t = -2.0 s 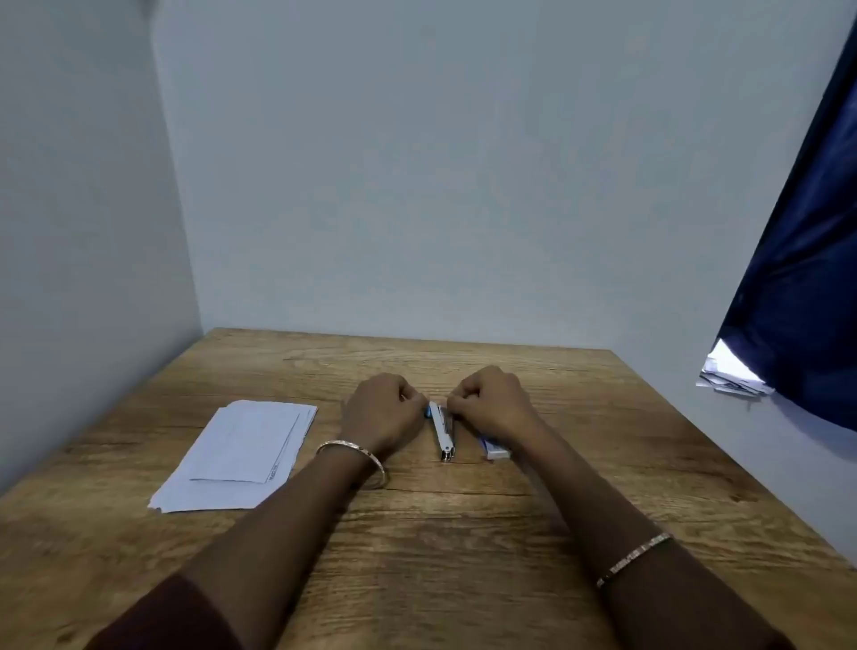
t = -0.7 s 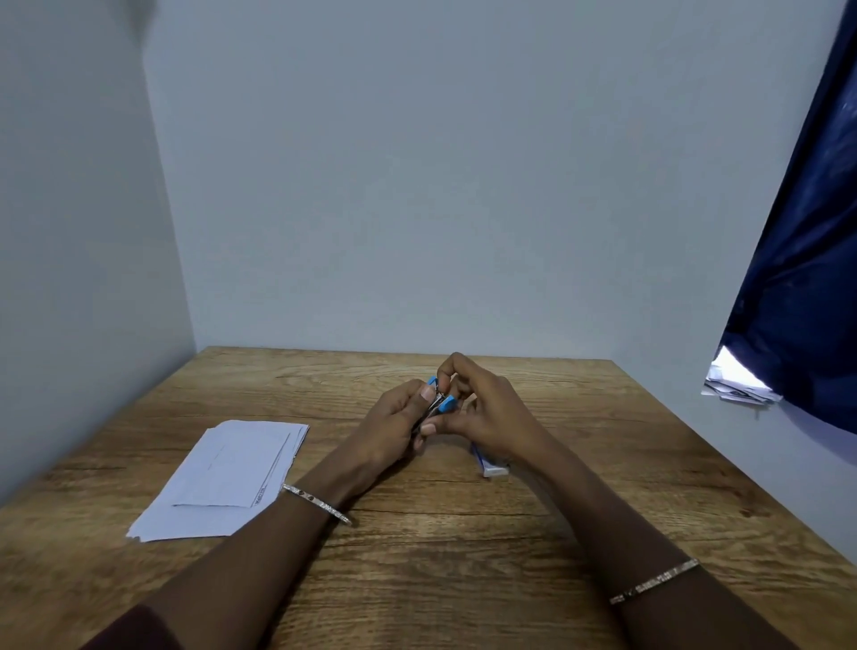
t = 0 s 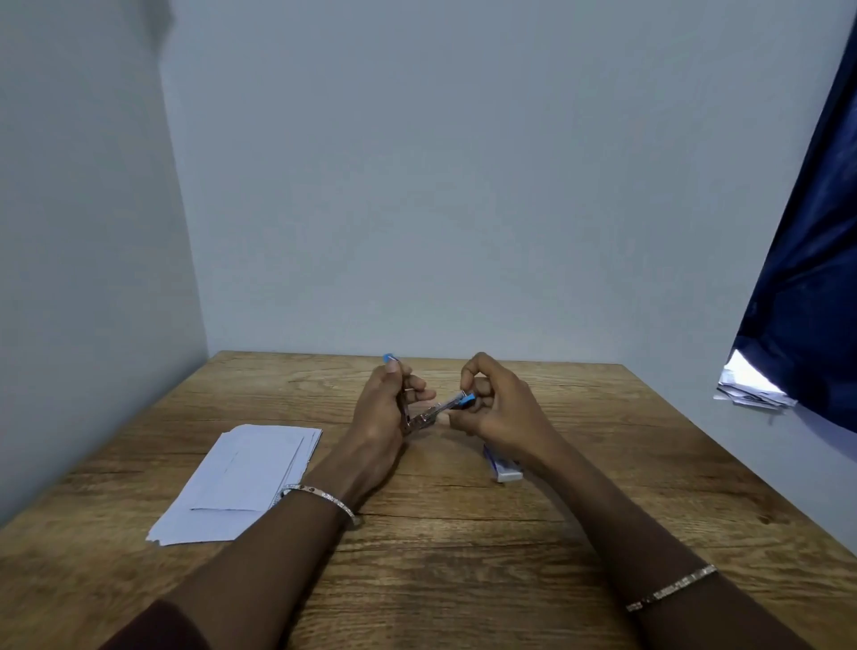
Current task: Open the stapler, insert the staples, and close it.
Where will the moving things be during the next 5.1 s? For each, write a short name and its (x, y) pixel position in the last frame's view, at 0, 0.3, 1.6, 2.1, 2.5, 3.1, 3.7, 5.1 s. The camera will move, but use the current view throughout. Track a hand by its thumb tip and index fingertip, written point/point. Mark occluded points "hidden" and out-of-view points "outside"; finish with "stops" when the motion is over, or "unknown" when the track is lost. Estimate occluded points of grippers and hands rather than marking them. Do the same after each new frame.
blue and silver stapler: (422, 417) (430, 404) (431, 450) (427, 450) (418, 443) (427, 442) (429, 433) (426, 434)
left hand: (393, 362)/(414, 375) (364, 342)/(416, 373) (423, 384)/(453, 415) (418, 386)/(448, 402) (410, 385)/(431, 393) (424, 375)/(447, 401) (435, 373)/(441, 402) (426, 370)/(452, 385)
right hand: (440, 419)/(464, 395) (466, 381)/(475, 369) (439, 394)/(434, 391) (425, 407)/(434, 400) (413, 404)/(427, 405) (428, 406)/(443, 399) (430, 405)/(450, 396) (431, 416)/(448, 391)

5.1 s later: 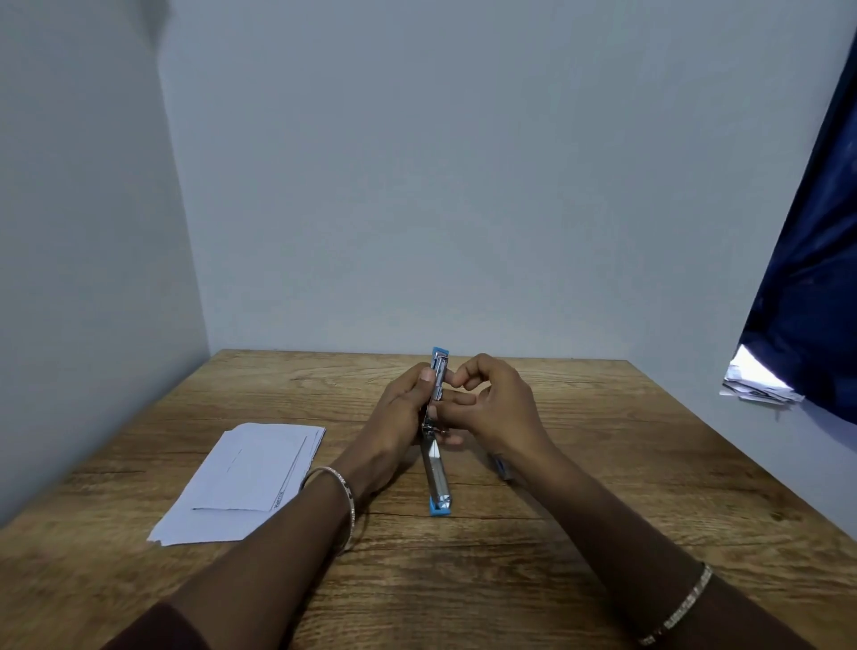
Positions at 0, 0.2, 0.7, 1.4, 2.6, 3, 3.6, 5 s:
blue and silver stapler: (431, 432) (431, 433) (430, 433) (429, 439) (419, 447) stops
small blue staple box: (499, 466) (499, 466) (499, 466) (499, 466) (499, 466) (495, 428) (463, 391) (458, 389)
left hand: (430, 366)/(457, 382) (431, 370)/(453, 385) (434, 374)/(445, 382) (432, 381)/(450, 390) (431, 379)/(449, 391) (464, 411)/(466, 405) (453, 381)/(447, 382) (448, 388)/(441, 384)
right hand: (436, 414)/(453, 388) (437, 414)/(445, 390) (431, 408)/(438, 391) (442, 418)/(444, 416) (526, 452)/(519, 420) (496, 453)/(489, 412) (460, 425)/(465, 386) (480, 406)/(476, 402)

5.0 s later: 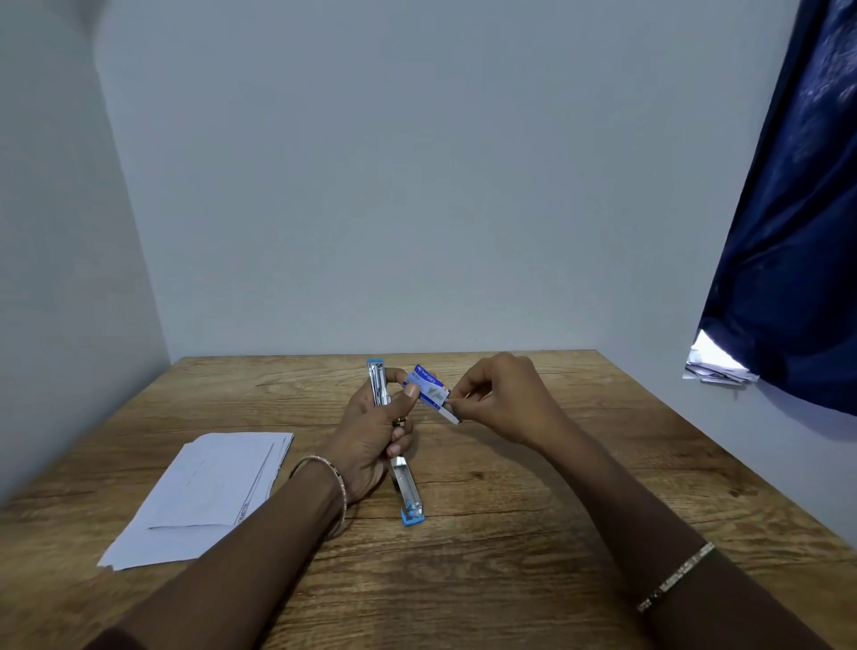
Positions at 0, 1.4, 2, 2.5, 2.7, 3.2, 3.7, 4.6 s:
blue and silver stapler: (396, 450) (384, 448) (400, 461) (403, 470) (403, 471) (390, 458) (416, 446) (432, 436)
small blue staple box: (427, 387) (414, 389) (433, 398) (457, 423) (463, 421) (471, 444) stops
strip of staples: hidden (444, 407) (463, 371) hidden hidden hidden (434, 380) (418, 394)
left hand: (418, 387)/(411, 383) (398, 390)/(403, 370) (430, 395)/(426, 400) (456, 422)/(445, 422) (450, 412)/(444, 428) (394, 381)/(410, 401) (395, 373)/(411, 391) (402, 368)/(423, 378)
right hand: (451, 403)/(448, 399) (461, 414)/(452, 413) (475, 373)/(458, 372) (460, 457)/(445, 389) (466, 457)/(452, 399) (472, 467)/(459, 418) (430, 384)/(431, 377) (419, 404)/(419, 394)

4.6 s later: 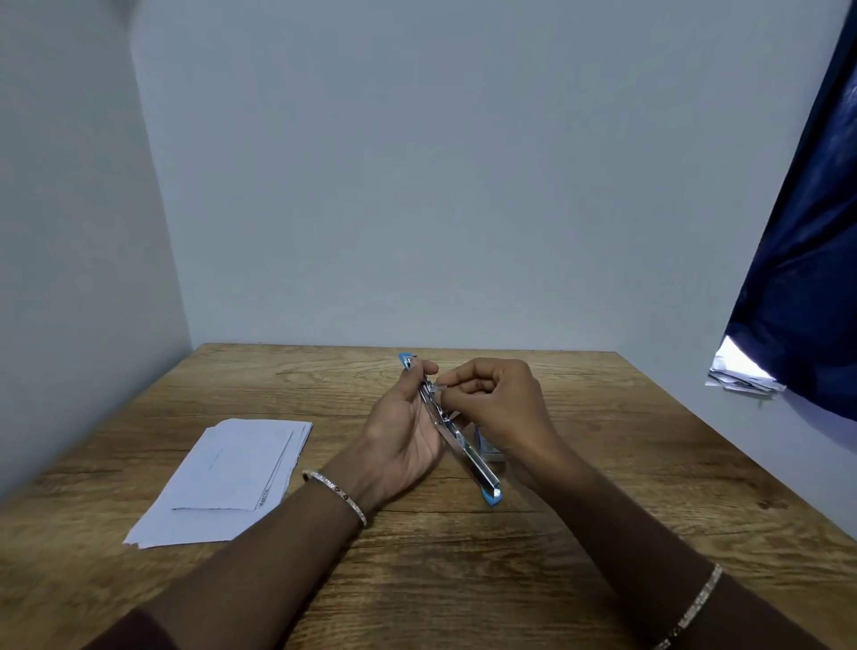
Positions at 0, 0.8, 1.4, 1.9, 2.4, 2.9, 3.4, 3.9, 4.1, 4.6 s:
blue and silver stapler: (451, 432) (452, 432) (445, 435) (444, 437) (443, 438) (449, 444) (447, 439) (444, 438) (436, 434) (410, 384)
strip of staples: (439, 389) (436, 393) (448, 384) (426, 406) (417, 398) (422, 397) (418, 399) (421, 399) hidden hidden
left hand: (423, 362)/(444, 373) (421, 360)/(443, 373) (407, 369)/(430, 383) (408, 366)/(433, 378) (405, 372)/(446, 366) (408, 373)/(459, 372) (402, 375)/(447, 374) (406, 372)/(448, 370) (398, 366)/(442, 367) (385, 351)/(423, 351)
right hand: (440, 399)/(440, 388) (434, 402)/(437, 393) (442, 393)/(430, 392) (438, 392)/(433, 409) (430, 406)/(397, 391) (431, 412)/(411, 364) (432, 396)/(418, 382) (439, 391)/(419, 381) (470, 405)/(433, 386) (418, 400)/(423, 395)

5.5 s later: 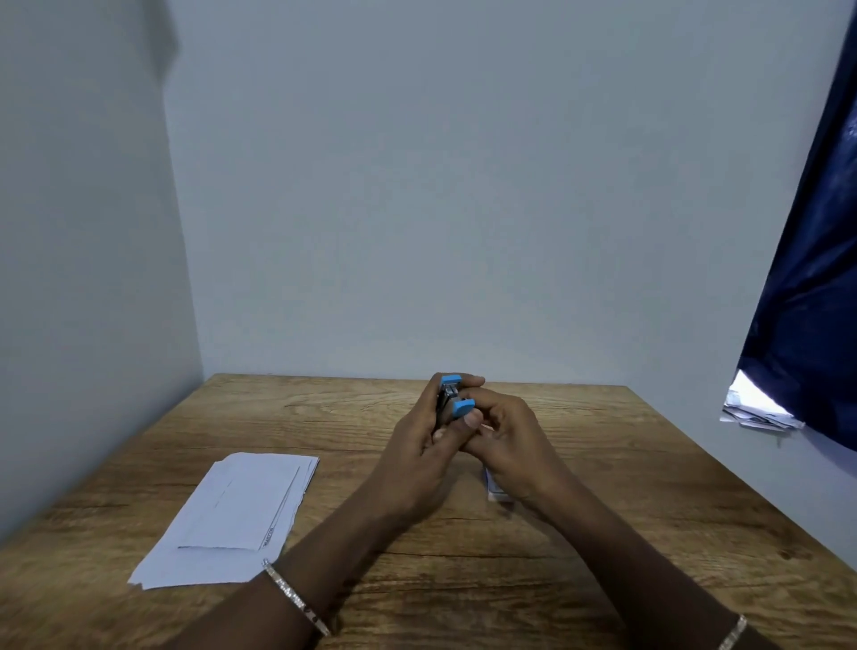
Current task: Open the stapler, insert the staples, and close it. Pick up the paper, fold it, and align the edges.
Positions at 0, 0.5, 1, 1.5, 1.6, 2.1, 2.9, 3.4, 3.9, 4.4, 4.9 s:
blue and silver stapler: (453, 402) (460, 384) (456, 453) (440, 493) stops
small white paper sheets: (241, 505) (241, 505) (241, 505) (241, 505) (241, 505) (241, 505) (241, 505) (248, 504) (274, 463) (431, 446) (447, 451)
left hand: (473, 409)/(480, 378) (460, 383)/(458, 359) (399, 397)/(410, 388) (405, 401)/(413, 391) (407, 402)/(416, 392) (363, 425)/(378, 418) (246, 497)/(207, 491) (242, 494)/(205, 507) (248, 451)/(244, 453) (398, 445)/(410, 433) (412, 439)/(431, 442)
right hand: (441, 431)/(436, 420) (447, 413)/(435, 394) (457, 447)/(456, 446) (437, 466)/(444, 477) (437, 465)/(445, 472) (406, 452)/(406, 457) (282, 469)/(285, 447) (265, 501)/(283, 460) (295, 458)/(309, 438) (442, 454)/(443, 435) (471, 445)/(462, 444)

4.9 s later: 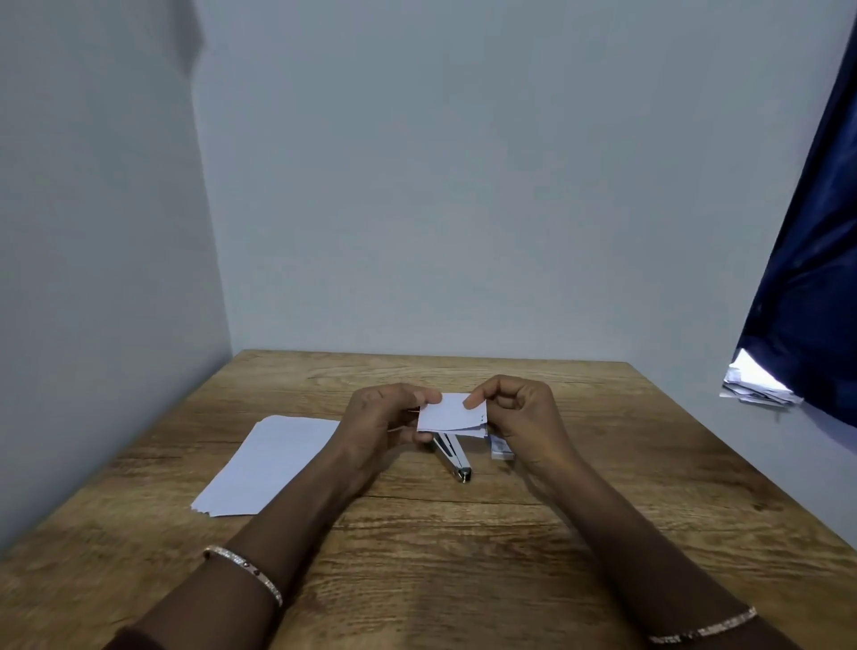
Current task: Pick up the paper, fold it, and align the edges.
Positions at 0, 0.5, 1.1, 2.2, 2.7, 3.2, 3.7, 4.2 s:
small white paper sheets: (453, 413) (454, 414) (453, 411) (450, 414) (450, 413) (448, 414) (447, 424) (447, 437)
left hand: (422, 403)/(439, 405) (435, 413)/(436, 401) (435, 411)/(438, 398) (439, 404)/(432, 412) (430, 388)/(435, 406) (431, 391)/(434, 395) (437, 401)/(435, 408) (441, 400)/(440, 412)
right hand: (475, 409)/(467, 406) (486, 410)/(465, 407) (456, 401)/(456, 394) (452, 406)/(454, 399) (454, 406)/(459, 408) (452, 407)/(456, 406) (451, 396)/(455, 405) (446, 407)/(450, 416)

